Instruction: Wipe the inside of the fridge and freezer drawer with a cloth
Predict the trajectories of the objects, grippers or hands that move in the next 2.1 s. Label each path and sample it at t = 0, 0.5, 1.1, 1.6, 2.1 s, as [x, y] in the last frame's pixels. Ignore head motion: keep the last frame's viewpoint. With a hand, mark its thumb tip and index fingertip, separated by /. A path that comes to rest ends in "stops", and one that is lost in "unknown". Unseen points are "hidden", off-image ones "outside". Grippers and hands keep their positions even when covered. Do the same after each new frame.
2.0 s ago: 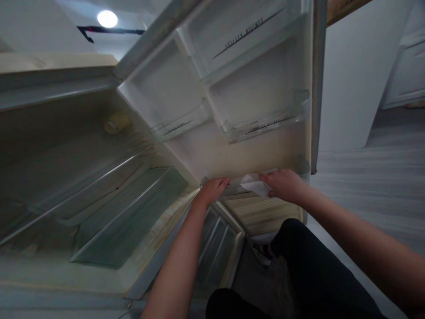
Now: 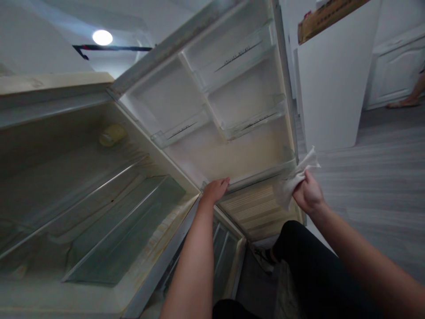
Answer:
white cloth: [296, 176] [265, 187] [224, 203] [290, 178] [302, 147]
right hand: [306, 168]/[285, 162] [272, 176]/[254, 172] [225, 195]/[211, 192] [293, 170]/[284, 160] [294, 155]/[283, 151]

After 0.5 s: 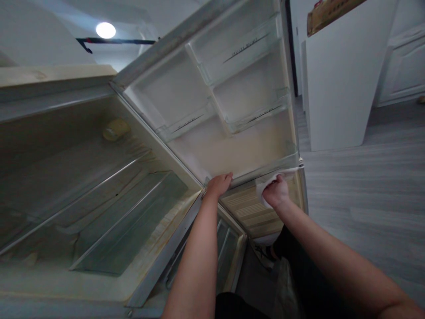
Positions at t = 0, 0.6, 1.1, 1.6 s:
white cloth: [267, 185] [225, 200] [293, 177] [308, 144]
right hand: [275, 174]/[256, 169] [226, 192]/[213, 189] [297, 168]/[288, 158] [299, 153]/[288, 148]

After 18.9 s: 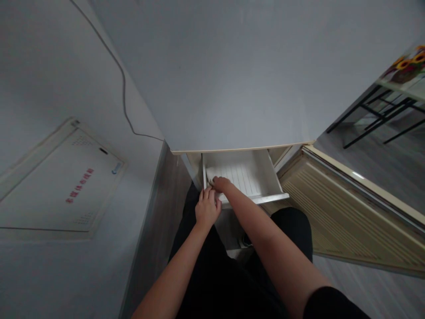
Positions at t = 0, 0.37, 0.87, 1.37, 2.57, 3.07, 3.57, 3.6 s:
white cloth: [211, 178] [222, 176] [224, 168] [214, 166] hidden hidden hidden hidden
right hand: [213, 189]/[214, 184] [226, 181]/[232, 173] [220, 173]/[223, 164] [202, 157]/[198, 162] unknown

